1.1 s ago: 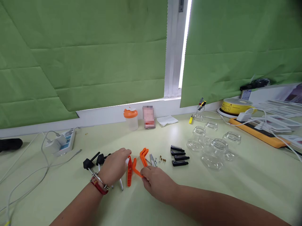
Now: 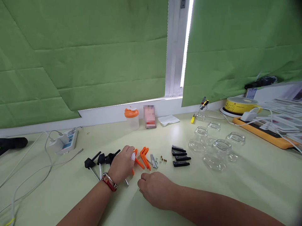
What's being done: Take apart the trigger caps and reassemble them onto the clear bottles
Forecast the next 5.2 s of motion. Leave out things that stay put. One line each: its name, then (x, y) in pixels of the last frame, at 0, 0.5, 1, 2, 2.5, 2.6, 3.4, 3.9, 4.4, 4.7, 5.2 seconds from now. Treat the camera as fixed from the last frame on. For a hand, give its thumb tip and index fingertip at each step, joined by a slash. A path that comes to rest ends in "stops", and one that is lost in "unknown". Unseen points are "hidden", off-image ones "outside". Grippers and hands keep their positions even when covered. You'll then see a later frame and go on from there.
orange plastic trigger lever: (133, 167) (130, 160) stops
black pump head with metal tube: (116, 155) (116, 155) (116, 155) (116, 155) (116, 155) (116, 155) (122, 162) (143, 174) (145, 186) (142, 184) (142, 183)
left hand: (131, 155)/(135, 153) (156, 188)/(164, 167) outside/(182, 218) (145, 180)/(146, 161) (119, 164)/(114, 158) (119, 164)/(114, 158) (130, 165)/(118, 159) (156, 186)/(142, 168) (153, 199)/(154, 188) (149, 193)/(151, 186) (150, 194)/(152, 186)
right hand: (148, 191)/(145, 191) (146, 206)/(137, 200) outside/(169, 192) (178, 188)/(170, 173) (166, 163)/(165, 165) (167, 162)/(165, 165) (169, 161)/(167, 165) (165, 170)/(167, 174) (168, 167)/(170, 171) (173, 168)/(175, 168) (171, 176)/(170, 172)

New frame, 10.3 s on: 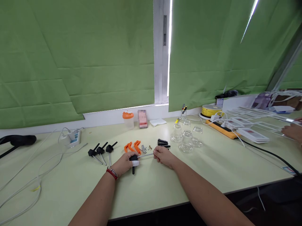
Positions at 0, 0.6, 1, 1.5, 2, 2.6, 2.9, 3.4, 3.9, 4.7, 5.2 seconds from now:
black pump head with metal tube: (134, 159) (134, 159) (134, 159) (134, 159) (114, 148) (113, 152) (115, 153) stops
black pump head with metal tube: (109, 149) (109, 149) (109, 149) (109, 149) (109, 149) (109, 149) (109, 149) (109, 149) (105, 150) (131, 150) (136, 159)
left hand: (139, 163)/(140, 158) (140, 163)/(140, 159) (140, 163)/(140, 159) (139, 163)/(140, 159) (120, 146)/(118, 145) (115, 148)/(113, 149) (107, 152)/(111, 147) (108, 152)/(107, 145) (108, 150)/(101, 144) (138, 149)/(130, 146) (142, 163)/(142, 156)
right hand: (153, 152)/(155, 156) (154, 151)/(155, 156) (153, 153)/(155, 156) (153, 152)/(155, 158) (153, 150)/(153, 155) (153, 153)/(148, 149) (153, 154)/(149, 151) (155, 153)/(151, 152) (155, 155)/(153, 155) (148, 151)/(151, 153) (153, 148)/(155, 149)

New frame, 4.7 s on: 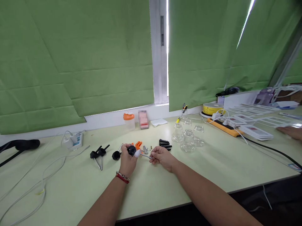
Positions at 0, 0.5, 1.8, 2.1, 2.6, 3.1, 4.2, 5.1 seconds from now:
black pump head with metal tube: (133, 151) (138, 160) (138, 159) (139, 159) (138, 158) (138, 159) (137, 159) (136, 157)
left hand: (139, 150)/(131, 147) (143, 164)/(144, 156) (142, 162)/(145, 156) (142, 162)/(144, 155) (142, 160)/(144, 155) (141, 162)/(144, 156) (141, 161)/(143, 154) (140, 156)/(140, 153)
right hand: (150, 152)/(153, 153) (154, 148)/(156, 150) (155, 147)/(158, 149) (155, 148)/(157, 150) (155, 147)/(157, 151) (155, 147)/(157, 153) stops

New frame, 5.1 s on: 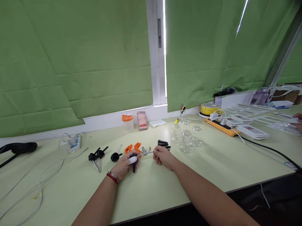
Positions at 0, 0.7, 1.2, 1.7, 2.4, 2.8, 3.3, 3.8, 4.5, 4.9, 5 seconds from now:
black pump head with metal tube: (134, 159) (134, 159) (134, 159) (134, 158) (134, 158) (134, 159) (135, 159) (101, 152) (112, 158) (109, 157) (109, 157)
left hand: (139, 158)/(139, 155) (139, 158)/(139, 155) (138, 158)/(139, 155) (139, 158)/(139, 155) (138, 157)/(139, 155) (138, 158)/(139, 155) (140, 162)/(142, 156) (107, 147)/(100, 149) (109, 151)/(108, 154) (102, 159)/(100, 158) (102, 161)/(99, 158)
right hand: (153, 150)/(154, 154) (153, 150)/(155, 156) (153, 150)/(155, 154) (154, 150)/(155, 155) (153, 151)/(154, 153) (153, 150)/(154, 154) (153, 150)/(155, 155) (153, 149)/(155, 156) (152, 149)/(154, 157) (153, 154)/(148, 149) (153, 154)/(147, 150)

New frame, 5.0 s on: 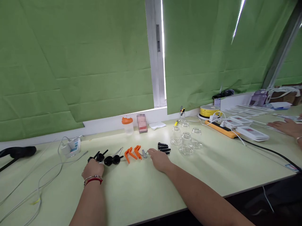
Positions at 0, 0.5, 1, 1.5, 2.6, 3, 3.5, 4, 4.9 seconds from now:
black pump head with metal tube: (100, 157) (100, 156) (100, 147) (126, 151) (137, 163) stops
left hand: (101, 164)/(99, 162) (101, 163)/(98, 160) (109, 151)/(101, 143) (133, 152)/(127, 146) (141, 160)/(141, 159) stops
right hand: (153, 157)/(147, 153) (155, 157)/(150, 154) (155, 157)/(153, 158) (153, 156)/(152, 158) (154, 150)/(157, 152) (153, 153)/(155, 154) (153, 154)/(155, 155) stops

